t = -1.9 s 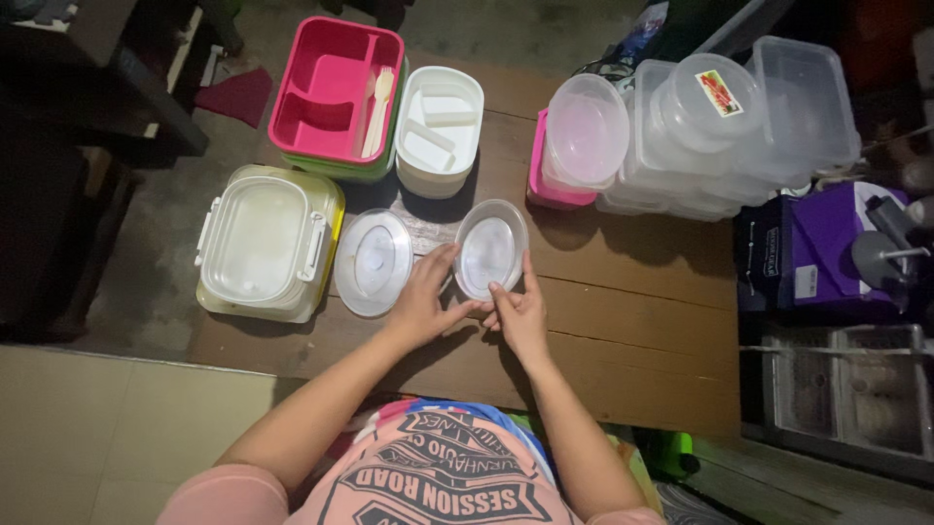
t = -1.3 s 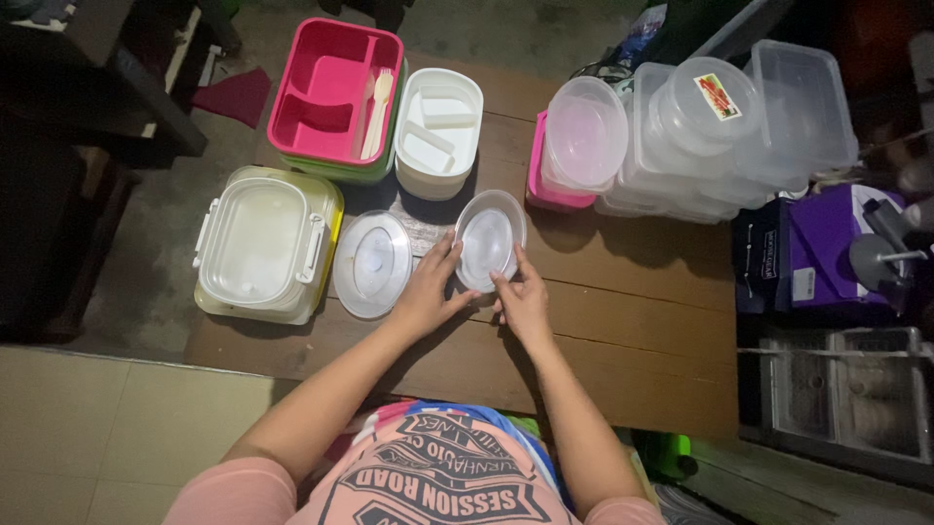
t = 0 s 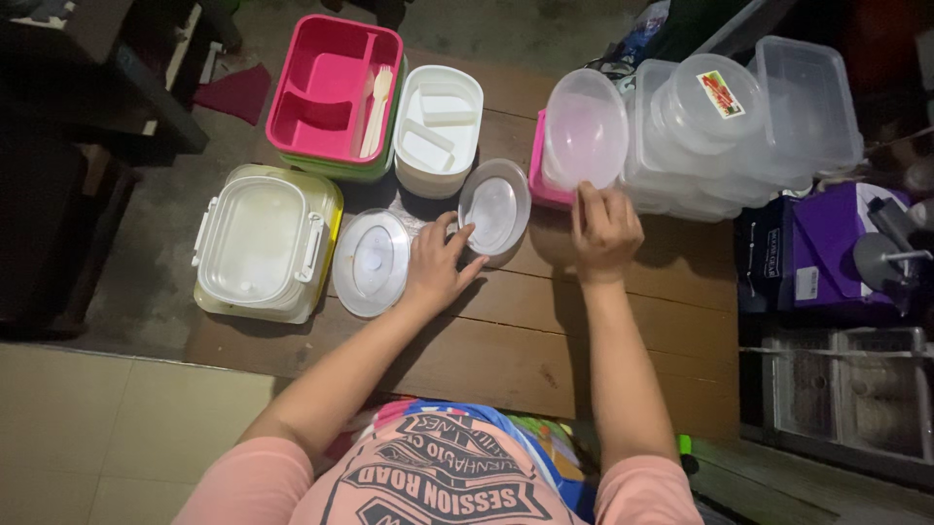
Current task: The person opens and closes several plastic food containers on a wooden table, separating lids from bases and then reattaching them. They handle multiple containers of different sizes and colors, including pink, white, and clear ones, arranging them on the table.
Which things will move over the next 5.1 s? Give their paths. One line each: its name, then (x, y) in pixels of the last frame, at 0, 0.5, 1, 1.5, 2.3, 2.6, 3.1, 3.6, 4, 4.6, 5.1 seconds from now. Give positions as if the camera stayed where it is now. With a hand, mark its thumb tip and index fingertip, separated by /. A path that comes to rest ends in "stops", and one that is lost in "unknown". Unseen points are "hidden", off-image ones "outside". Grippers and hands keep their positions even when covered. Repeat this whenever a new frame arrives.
clear oval plastic container: (584, 137) (492, 273) (473, 314) (468, 309) (467, 309) (467, 311) (467, 312) (468, 312) (474, 309) (476, 310) (484, 308)
clear oval plastic lid: (587, 128) (494, 267) (473, 309) (469, 305) (467, 305) (467, 306) (468, 308) (469, 308) (474, 306) (477, 306) (485, 304)
left hand: (483, 261)/(470, 225) (473, 314)/(457, 249) (458, 365)/(480, 293) (462, 360)/(479, 292) (466, 356)/(480, 295) (465, 358)/(480, 295) (467, 359)/(479, 294) (471, 360)/(483, 295) (486, 357)/(488, 291) (484, 356)/(487, 295) (466, 343)/(481, 298)
right hand: (578, 191)/(585, 185) (514, 336)/(509, 320) (504, 354)/(506, 343) (484, 362)/(479, 329) (497, 357)/(483, 329) (497, 360)/(483, 331) (496, 363)/(481, 333) (497, 366)/(485, 334) (505, 363)/(493, 329) (516, 354)/(495, 329) (532, 340)/(512, 321)

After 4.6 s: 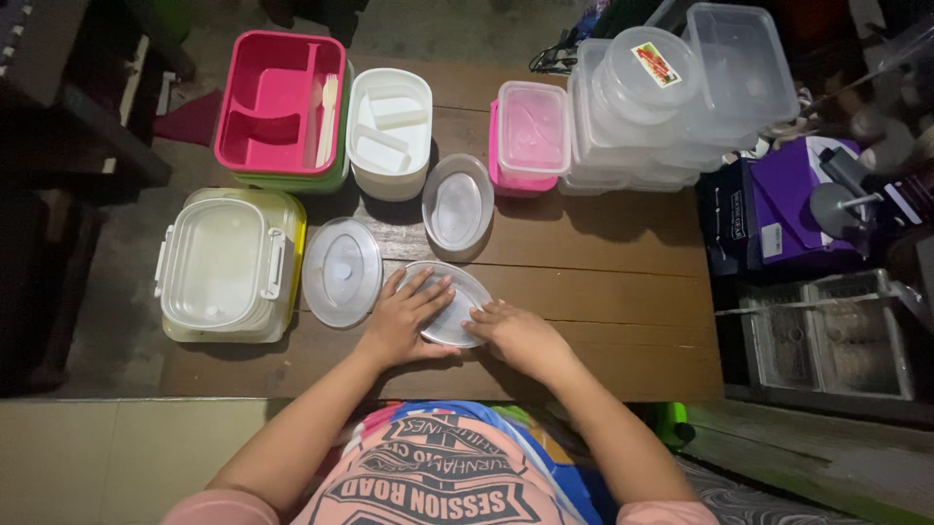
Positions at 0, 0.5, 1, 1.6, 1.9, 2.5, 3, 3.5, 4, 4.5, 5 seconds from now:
clear oval plastic container: (447, 308) (454, 304) (468, 304) (466, 303) (473, 302) (473, 299) (474, 299) (481, 302) (463, 302) stops
clear oval plastic lid: (447, 303) (454, 300) (469, 300) (468, 299) (474, 297) (474, 295) (476, 294) (484, 296) (463, 294) stops
left hand: (456, 352)/(452, 291) (437, 341)/(446, 294) (450, 347)/(453, 306) (438, 347)/(446, 305) (432, 343)/(444, 306) (435, 342)/(445, 308) (439, 336)/(423, 265) (434, 327)/(438, 284) (444, 329)/(444, 311) (453, 344)/(461, 318) (461, 347)/(465, 318)
right hand: (489, 345)/(465, 324) (503, 330)/(481, 313) (469, 344)/(464, 307) (475, 343)/(465, 317) (485, 341)/(474, 314) (464, 344)/(461, 312) (464, 337)/(465, 308) (470, 334)/(466, 312) (490, 323)/(485, 295) (474, 350)/(470, 313) (480, 347)/(473, 314)

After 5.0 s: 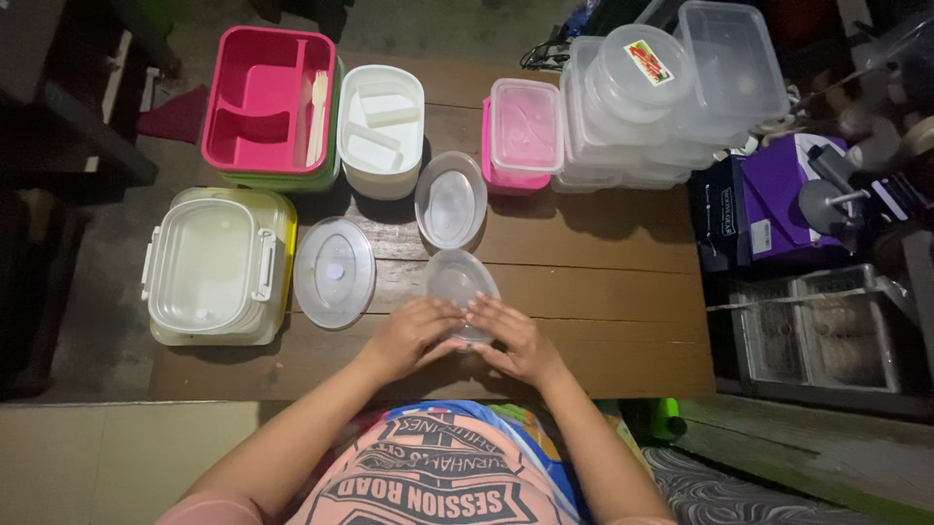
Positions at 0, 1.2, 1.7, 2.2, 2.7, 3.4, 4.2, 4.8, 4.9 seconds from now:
clear oval plastic container: (461, 299) (456, 299) (436, 303) (420, 289) (433, 243) (455, 196) (449, 217) stops
clear oval plastic lid: (463, 295) (463, 293) (514, 279) (500, 281) (481, 291) (485, 300) (487, 309) stops
left hand: (458, 349)/(462, 321) (445, 326)/(424, 272) (400, 303)/(412, 271) (380, 296)/(390, 272) (390, 259)/(388, 252) (448, 224)/(421, 207) (422, 234)/(410, 240) (463, 246)/(460, 221) (461, 249)/(455, 232)
right hand: (477, 349)/(471, 316) (471, 331)/(467, 314) (549, 293)/(543, 284) (544, 300)/(548, 291) (520, 320)/(527, 323) (529, 325)/(533, 328) (537, 325)/(537, 329) stops

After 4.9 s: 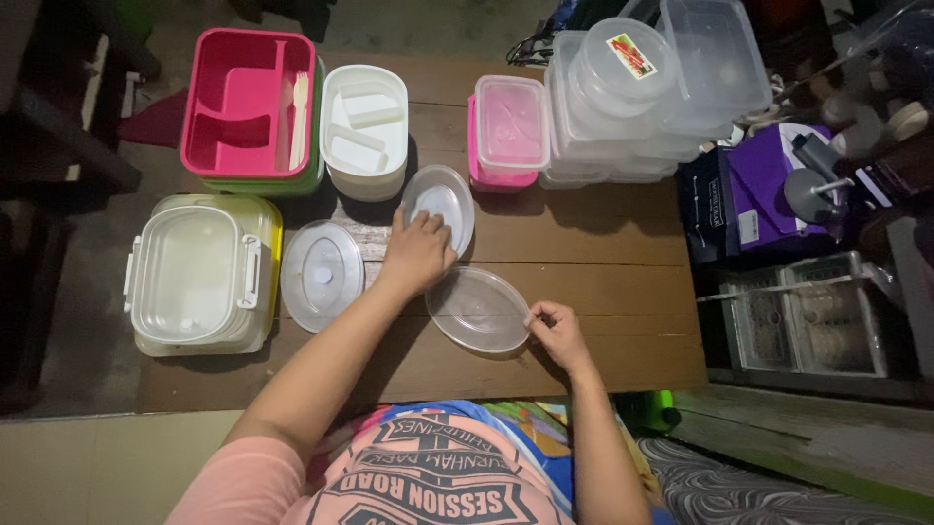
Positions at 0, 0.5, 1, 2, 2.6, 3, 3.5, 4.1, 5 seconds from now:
clear oval plastic container: (438, 213) (438, 213) (434, 220) (434, 220) (434, 220) (434, 220) (437, 219) (439, 228) (340, 243)
clear oval plastic lid: (479, 309) (477, 309) (446, 317) (326, 279) (320, 269) stops
left hand: (449, 249)/(443, 232) (455, 254)/(442, 233) (408, 316)/(399, 279) (359, 338)/(349, 286) (360, 310)/(344, 271) (357, 304)/(336, 271) (357, 307)/(335, 278) (360, 305)/(332, 275) (300, 253)/(283, 227)
right hand: (528, 321)/(529, 326) (529, 319)/(525, 316) (502, 331)/(500, 325) (368, 302)/(369, 309) (376, 312)/(389, 308) (415, 291)/(420, 286) (444, 278)/(453, 252) (447, 287)/(439, 273) (402, 322)/(401, 299)

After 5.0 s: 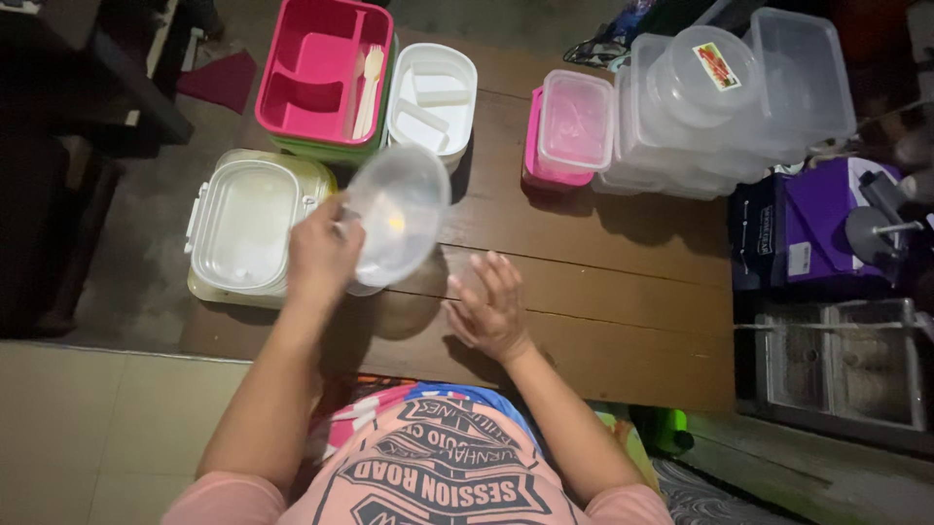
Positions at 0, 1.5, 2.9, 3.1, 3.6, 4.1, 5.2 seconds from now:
clear oval plastic container: (394, 216) (488, 193) (497, 151) stops
small clear rectangular container: (574, 130) (574, 130) (577, 126) (578, 125) (570, 137) (528, 231) (501, 273)
small clear rectangular lid: (576, 121) (576, 121) (579, 117) (581, 116) (573, 130) (531, 223) (503, 269)
left hand: (359, 221)/(345, 193) (470, 215)/(445, 192) (476, 268)/(477, 248) (477, 267)/(477, 250) (477, 268)/(478, 253) (475, 267)/(475, 237) (474, 330)/(464, 266)
right hand: (448, 302)/(453, 279) (488, 250)/(494, 233) (581, 171)/(580, 146) (584, 168)/(583, 149) (577, 183)/(579, 175) (526, 285)/(532, 277) (521, 332)/(501, 287)

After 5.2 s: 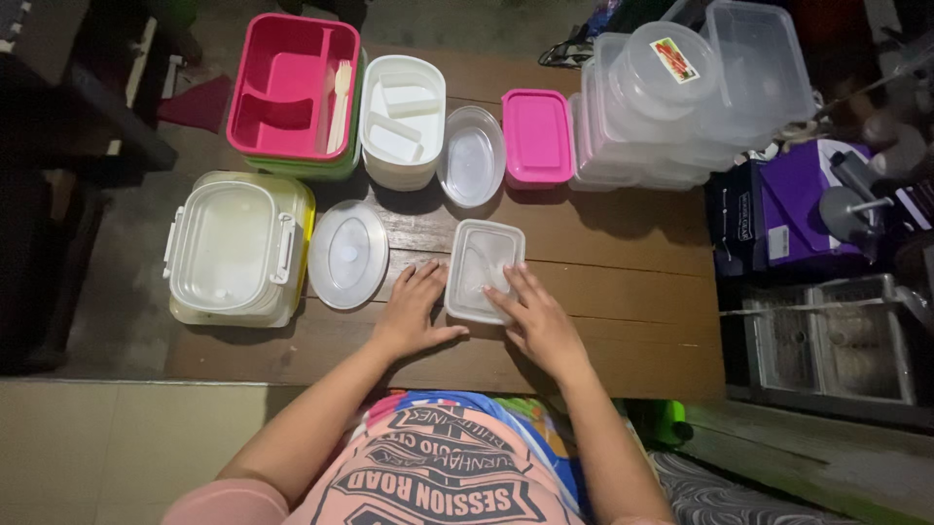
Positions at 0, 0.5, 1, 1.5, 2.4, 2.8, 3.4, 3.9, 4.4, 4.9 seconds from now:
small clear rectangular container: (485, 274) (481, 274) (480, 272) (458, 282) (451, 295) (447, 283) (447, 271) (448, 273) (445, 260) (446, 252)
small clear rectangular lid: (485, 270) (481, 270) (482, 268) (473, 280) (480, 343) (476, 334) (485, 299) (534, 280) (540, 271) (538, 263)
left hand: (462, 333)/(448, 270) (454, 318)/(446, 268) (454, 312)/(446, 274) (475, 329)/(430, 253) (461, 337)/(454, 259) (458, 323)/(431, 247) (447, 314)/(393, 238) (436, 317)/(425, 274) (447, 315)/(425, 265) (439, 311)/(445, 291)
right hand: (508, 331)/(484, 288) (501, 337)/(481, 291) (507, 332)/(483, 285) (473, 335)/(482, 289) (511, 319)/(480, 266) (467, 332)/(474, 267) (496, 284)/(515, 278) (572, 276)/(577, 278) (561, 287)/(564, 278) (562, 290)/(565, 280)

